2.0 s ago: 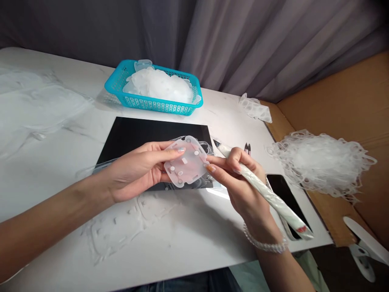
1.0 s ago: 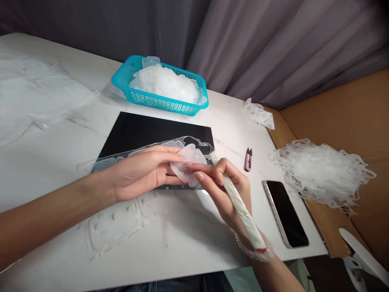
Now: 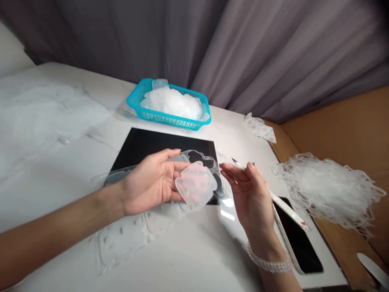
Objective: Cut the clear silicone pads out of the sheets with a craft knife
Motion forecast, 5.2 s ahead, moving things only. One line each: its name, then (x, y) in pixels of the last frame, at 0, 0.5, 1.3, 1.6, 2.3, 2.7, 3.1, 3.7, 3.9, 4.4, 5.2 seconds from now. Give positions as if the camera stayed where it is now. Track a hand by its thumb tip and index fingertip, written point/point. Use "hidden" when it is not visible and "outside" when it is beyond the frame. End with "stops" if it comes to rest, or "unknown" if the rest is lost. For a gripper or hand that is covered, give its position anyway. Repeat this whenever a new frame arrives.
white craft knife: (269, 193) (274, 194) (213, 169) (230, 142) (190, 177) (189, 191) (186, 193) (185, 190) (262, 154) (235, 184) (222, 161)
clear silicone sheet: (146, 215) (146, 215) (154, 199) (153, 196) (145, 190) (146, 192) (149, 191) (153, 191) (157, 189) (156, 195) (156, 195)
clear silicone pad: hidden (177, 160) (177, 160) (177, 160) (177, 160) (177, 160) (177, 160) (177, 155) (224, 149) (178, 156) (182, 172)
left hand: (187, 155)/(205, 171) (167, 81)/(175, 68) (163, 190)/(173, 175) (167, 184)/(174, 169) (165, 189)/(169, 169) (164, 189)/(169, 167) (164, 189)/(167, 168) (163, 189)/(169, 169) (162, 187)/(172, 166) (182, 139)/(191, 157) (194, 165)/(188, 165)
right hand: (247, 163)/(245, 175) (261, 164)/(240, 160) (202, 151)/(199, 147) (222, 127)/(214, 128) (169, 165)/(167, 165) (171, 172)/(166, 173) (170, 172)/(166, 167) (177, 165)/(166, 161) (234, 146)/(230, 147) (215, 152)/(189, 153) (193, 157)/(210, 158)

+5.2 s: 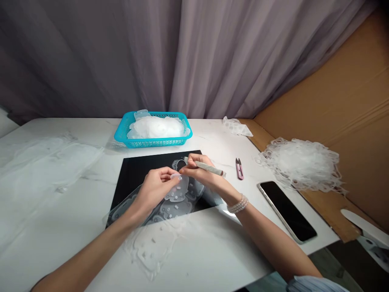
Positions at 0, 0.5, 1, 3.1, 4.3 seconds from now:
white craft knife: (206, 167) (199, 178) (214, 165) (230, 154) (224, 199)
clear silicone sheet: (158, 211) (158, 211) (158, 211) (158, 211) (168, 197)
clear silicone pad: (177, 186) (175, 182) (163, 181) hidden hidden
right hand: (182, 170)/(196, 167) (185, 170)/(195, 171) (199, 157)/(209, 161) (224, 138)/(216, 145) (202, 189)/(196, 188)

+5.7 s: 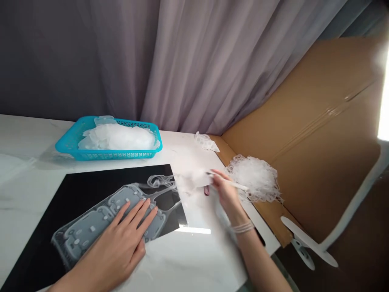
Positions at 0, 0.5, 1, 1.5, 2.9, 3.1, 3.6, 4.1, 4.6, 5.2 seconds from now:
white craft knife: (228, 182) (205, 191) (185, 207) (180, 228) (196, 210) (196, 215) (200, 221) (200, 221) (197, 212) (206, 204)
clear silicone sheet: (115, 227) (108, 236) (100, 235) stops
clear silicone pad: (198, 178) (168, 184) (142, 217) (145, 216) (143, 216) (142, 215) (148, 209) (149, 210) (148, 214) (130, 197)
left hand: (138, 233)/(159, 209) (137, 194)/(156, 198) (152, 214)/(156, 201) (152, 222)/(159, 211) (132, 207)/(144, 191) (132, 208)/(143, 196) (132, 206)/(140, 193) (132, 209)/(152, 200) (128, 207)/(154, 202) (122, 195)/(135, 182)
right hand: (209, 179)/(208, 176) (181, 180)/(173, 176) (158, 200)/(173, 203) (160, 214)/(170, 213) (159, 206)/(180, 206) (159, 207)/(180, 207) (164, 203)/(187, 208) (168, 198)/(185, 211) (170, 194)/(179, 207) (185, 181)/(184, 193)

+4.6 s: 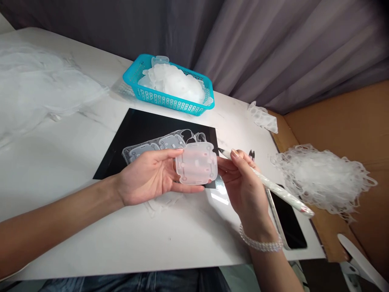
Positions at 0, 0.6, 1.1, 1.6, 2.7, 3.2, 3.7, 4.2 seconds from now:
white craft knife: (266, 182) (274, 178) (259, 179) (220, 171) (183, 161) (177, 182) (168, 189) (270, 144)
clear silicone sheet: (161, 158) (161, 158) (161, 158) (168, 164) (150, 160) (151, 163) (157, 159) (170, 162)
clear silicone pad: (196, 164) (183, 139) hidden hidden hidden hidden hidden hidden
clear silicone pad: (171, 142) (171, 142) (171, 142) (171, 142) (171, 142) (171, 142) (171, 144) (227, 139)
left hand: (185, 148)/(208, 154) (182, 133)/(193, 127) (183, 81)/(189, 53) (154, 172)/(170, 158) (154, 174)/(160, 159) (153, 173)/(160, 161) (150, 172)/(163, 155) (150, 171)/(166, 155)
right hand: (230, 152)/(237, 169) (250, 144)/(242, 157) (248, 145)/(228, 147) (201, 148)/(195, 144) (157, 150)/(157, 151) (162, 159)/(154, 158) (159, 159)/(155, 149) (244, 133)/(245, 131)

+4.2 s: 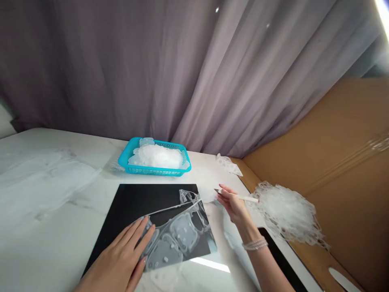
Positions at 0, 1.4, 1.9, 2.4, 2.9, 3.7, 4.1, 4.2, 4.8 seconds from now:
white craft knife: (236, 195) (212, 232) (228, 212) (230, 209) (223, 214) (211, 192) (203, 219) (204, 219) (230, 222)
clear silicone sheet: (163, 237) (154, 243) (154, 243) (154, 243) (154, 243) (153, 235) (158, 233) (159, 234) (161, 230)
clear silicone pad: (207, 195) (172, 220) (172, 219) (168, 214) hidden hidden hidden hidden hidden
left hand: (141, 254)/(158, 228) (156, 205)/(174, 208) (154, 208)/(172, 207) (160, 211)/(169, 205) (169, 153)/(174, 138) (151, 291)/(162, 261) (145, 238)/(154, 223) (137, 224)/(152, 214) (171, 225)/(177, 222)
right hand: (218, 189)/(218, 186) (196, 215)/(183, 219) (235, 193)/(207, 202) (233, 194)/(211, 202) (225, 194)/(202, 205) (204, 179)/(195, 184) (189, 204)/(179, 211) (189, 201)/(180, 210) (209, 207)/(204, 208)

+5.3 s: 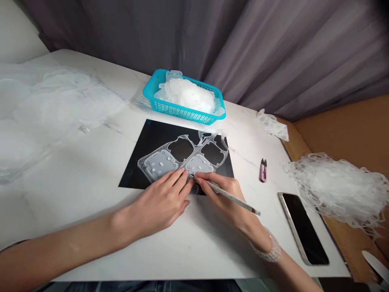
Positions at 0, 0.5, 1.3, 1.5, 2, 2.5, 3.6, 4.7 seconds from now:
white craft knife: (228, 195) (228, 213) (200, 215) (238, 176) (278, 166) (243, 172) (239, 174) (209, 185)
clear silicone sheet: (181, 165) (181, 166) (182, 166) (182, 166) (170, 170) (165, 168) stops
clear silicone pad: (198, 167) (198, 167) (198, 167) (203, 165) (236, 158) (201, 175) (190, 175) hidden
left hand: (188, 198)/(193, 180) (188, 198)/(192, 179) (184, 198)/(189, 181) (184, 198)/(192, 178) (182, 184)/(182, 187) (187, 176)/(181, 196) (175, 165)/(188, 167) (152, 152)/(156, 146)
right hand: (199, 180)/(192, 176) (200, 188)/(192, 189) (188, 184)/(180, 172) (221, 162)/(213, 158) (264, 152)/(261, 145) (232, 158)/(222, 152) (240, 149)/(213, 152) (209, 153)/(185, 161)

